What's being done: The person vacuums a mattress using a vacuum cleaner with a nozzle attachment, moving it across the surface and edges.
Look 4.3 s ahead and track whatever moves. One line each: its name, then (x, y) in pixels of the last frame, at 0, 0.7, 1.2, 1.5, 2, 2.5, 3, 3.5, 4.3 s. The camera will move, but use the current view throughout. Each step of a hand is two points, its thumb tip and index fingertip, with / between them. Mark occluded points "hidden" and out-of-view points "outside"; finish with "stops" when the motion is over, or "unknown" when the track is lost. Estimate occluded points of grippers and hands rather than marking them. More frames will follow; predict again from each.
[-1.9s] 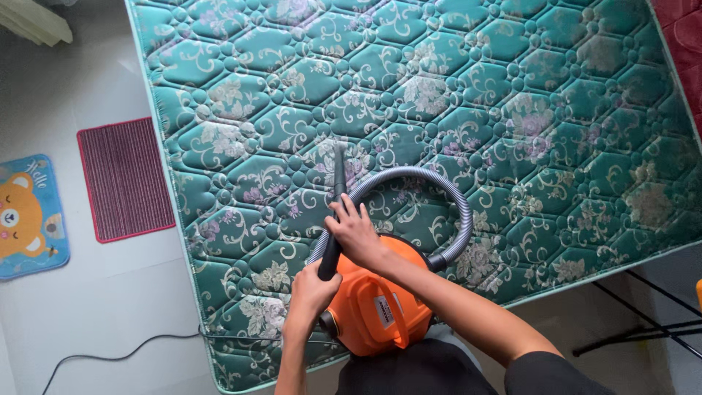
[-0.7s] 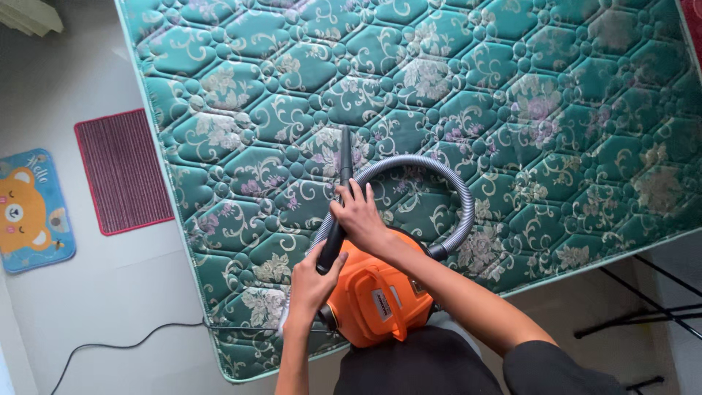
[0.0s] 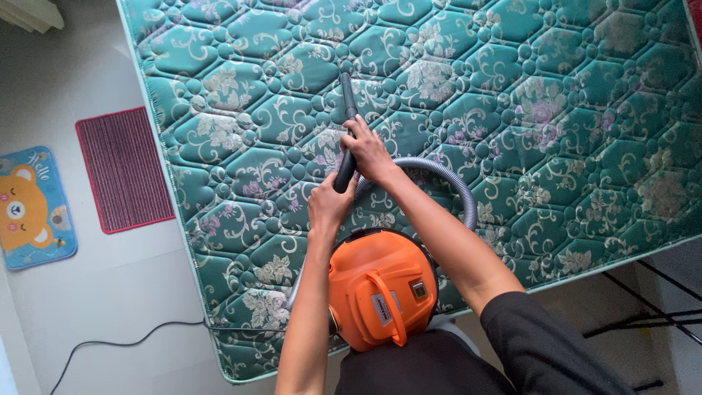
black vacuum nozzle wand with grey hose: (351, 137) (343, 185) (356, 131) (367, 142) (369, 174) (378, 144) (389, 135) (418, 155) (565, 168)
left hand: (356, 177)/(341, 181) (344, 224)/(330, 227) (360, 177)/(347, 177) (370, 194)/(354, 193) (373, 223)/(356, 223) (385, 193)/(367, 196) (398, 191)/(381, 193) (427, 204)/(409, 210) (575, 213)/(570, 218)
right hand: (353, 154)/(347, 147) (342, 209)/(337, 193) (355, 152)/(351, 147) (368, 164)/(362, 157) (366, 192)/(362, 186) (377, 162)/(370, 157) (388, 161)/(382, 155) (418, 170)/(412, 166) (552, 165)/(556, 153)

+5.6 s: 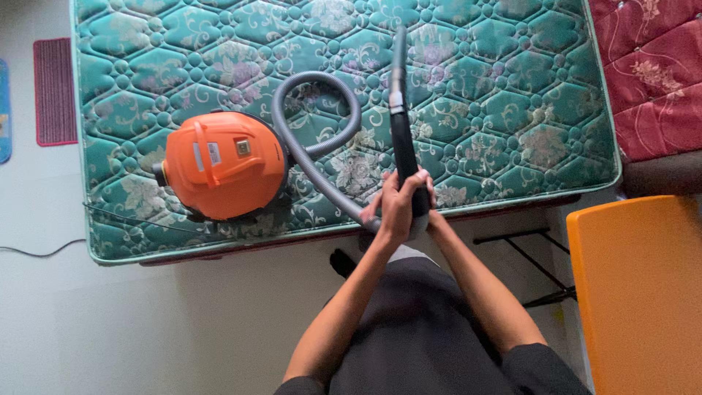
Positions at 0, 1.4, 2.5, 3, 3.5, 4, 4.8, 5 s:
black vacuum nozzle wand with grey hose: (400, 126) (339, 107) (257, 48) (279, 65) (300, 63) (293, 60) (301, 63) (309, 77)
left hand: (421, 172)/(423, 173) (364, 110)/(347, 98) (253, 35)/(267, 35) (280, 59)/(289, 65) (307, 60)/(311, 69) (296, 53)/(277, 46) (307, 58)/(289, 48) (316, 85)/(303, 79)
right hand: (404, 175)/(394, 178) (424, 163)/(421, 172) (356, 122)/(351, 99) (371, 173)/(375, 159) (350, 143)/(346, 147) (312, 89)/(316, 95) (322, 100)/(331, 109) (333, 125)/(342, 131)

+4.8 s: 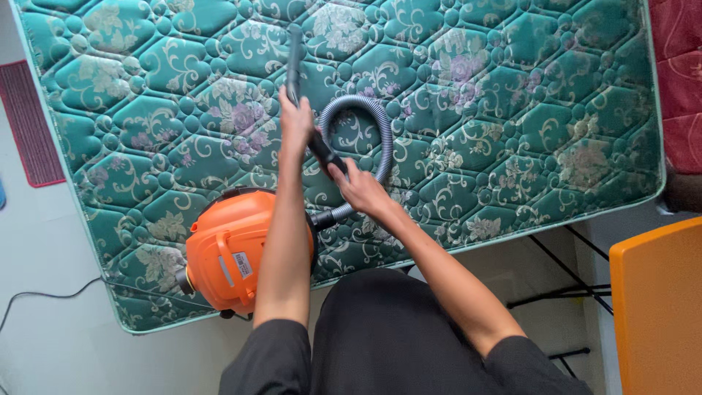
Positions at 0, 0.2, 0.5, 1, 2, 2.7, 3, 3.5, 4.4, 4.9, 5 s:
black vacuum nozzle wand with grey hose: (298, 110) (312, 131) (318, 131) (320, 79) (325, 96) (333, 117) (325, 124) (323, 77) (326, 119) (327, 67) (328, 75)
left hand: (302, 94)/(279, 80) (320, 136)/(302, 124) (327, 127)/(295, 110) (320, 66)/(299, 49) (333, 90)/(310, 74) (352, 114)/(355, 118) (340, 122)/(340, 131) (343, 64)/(339, 78) (344, 129)/(337, 110) (345, 68)/(336, 49) (347, 77)/(338, 58)
right hand: (333, 168)/(341, 166) (351, 201)/(358, 196) (355, 196)/(359, 203) (350, 127)/(341, 146) (341, 147)/(353, 148) (344, 166)/(357, 174) (340, 173)/(352, 179) (341, 116)/(353, 123) (344, 169)/(355, 169) (346, 105)/(352, 115) (348, 115)/(353, 122)

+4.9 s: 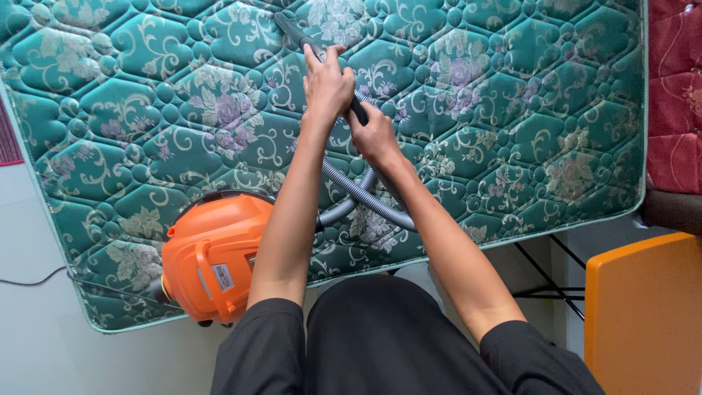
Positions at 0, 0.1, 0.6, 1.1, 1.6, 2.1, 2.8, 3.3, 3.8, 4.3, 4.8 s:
black vacuum nozzle wand with grey hose: (327, 68) (327, 77) (348, 136) (329, 71) (328, 97) (340, 127) (329, 67) (341, 130) (341, 76) (337, 89) (356, 129)
left hand: (345, 69)/(337, 48) (347, 79)/(339, 57) (370, 149)/(365, 126) (346, 75)/(341, 55) (346, 107)/(342, 89) (356, 145)/(353, 126) (345, 78)/(342, 61) (360, 153)/(359, 133) (357, 85)/(355, 68) (353, 105)/(352, 86) (376, 150)/(373, 131)
right hand: (346, 111)/(351, 121) (347, 122)/(352, 129) (369, 191)/(380, 191) (348, 116)/(358, 120) (347, 151)/(359, 154) (359, 186)/(368, 188) (345, 118)/(355, 125) (362, 194)/(368, 194) (360, 124)/(365, 133) (357, 143)/(363, 147) (375, 188)/(380, 190)

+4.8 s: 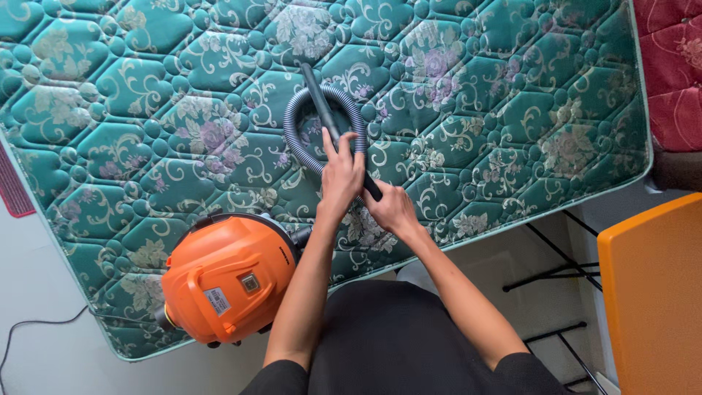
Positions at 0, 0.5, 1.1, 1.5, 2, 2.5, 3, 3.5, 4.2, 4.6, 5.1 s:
black vacuum nozzle wand with grey hose: (336, 134) (303, 67) (325, 124) (328, 124) (305, 64) (325, 129) (332, 114) (316, 60) (344, 140) (341, 93) (328, 62)
left hand: (359, 151)/(354, 133) (320, 78)/(318, 60) (347, 145)/(345, 126) (349, 143)/(347, 126) (321, 72)/(319, 56) (344, 155)/(342, 137) (351, 134)/(349, 118) (333, 69)/(329, 54) (365, 164)/(360, 145) (358, 109)/(354, 91) (349, 78)/(342, 60)
right hand: (362, 189)/(369, 191) (323, 117)/(334, 124) (350, 182)/(357, 184) (351, 180)/(358, 185) (323, 109)/(333, 120) (348, 188)/(355, 194) (354, 170)/(359, 176) (335, 106)/(347, 123) (366, 199)/(372, 202) (362, 142)/(367, 159) (349, 113)/(362, 133)

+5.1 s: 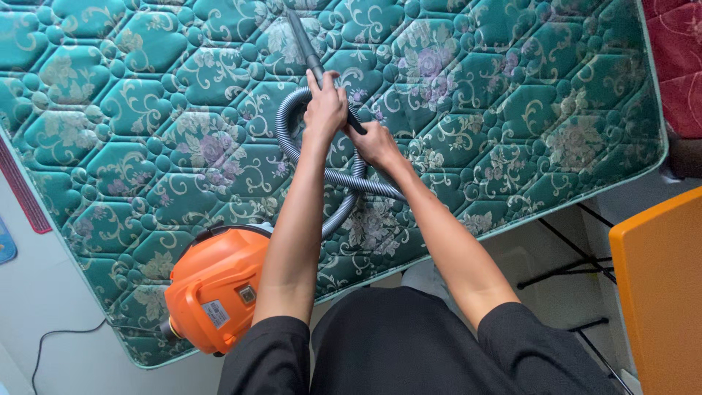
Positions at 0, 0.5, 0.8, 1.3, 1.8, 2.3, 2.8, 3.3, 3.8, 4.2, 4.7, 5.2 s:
black vacuum nozzle wand with grey hose: (319, 75) (335, 131) (348, 146) (347, 115) (323, 71) (345, 122) (348, 115) (333, 75) (343, 121) (341, 115) (330, 79) (336, 116)
left hand: (341, 88)/(334, 71) (347, 138)/(343, 123) (362, 148)/(354, 129) (357, 120)/(343, 94) (338, 74)/(326, 53) (361, 130)/(350, 107) (359, 122)/(350, 101) (343, 74)/(335, 57) (352, 127)/(345, 107) (349, 119)/(344, 102) (335, 81)/(332, 67) (339, 118)/(326, 106)
right hand: (342, 124)/(358, 142) (369, 198)/(378, 178) (375, 208)/(387, 190) (359, 174)/(375, 159) (342, 129)/(355, 121) (366, 183)/(379, 173) (363, 174)/(378, 167) (350, 129)/(364, 123) (360, 180)/(376, 173) (355, 175)/(370, 169) (345, 139)/(361, 132) (344, 167)/(359, 157)

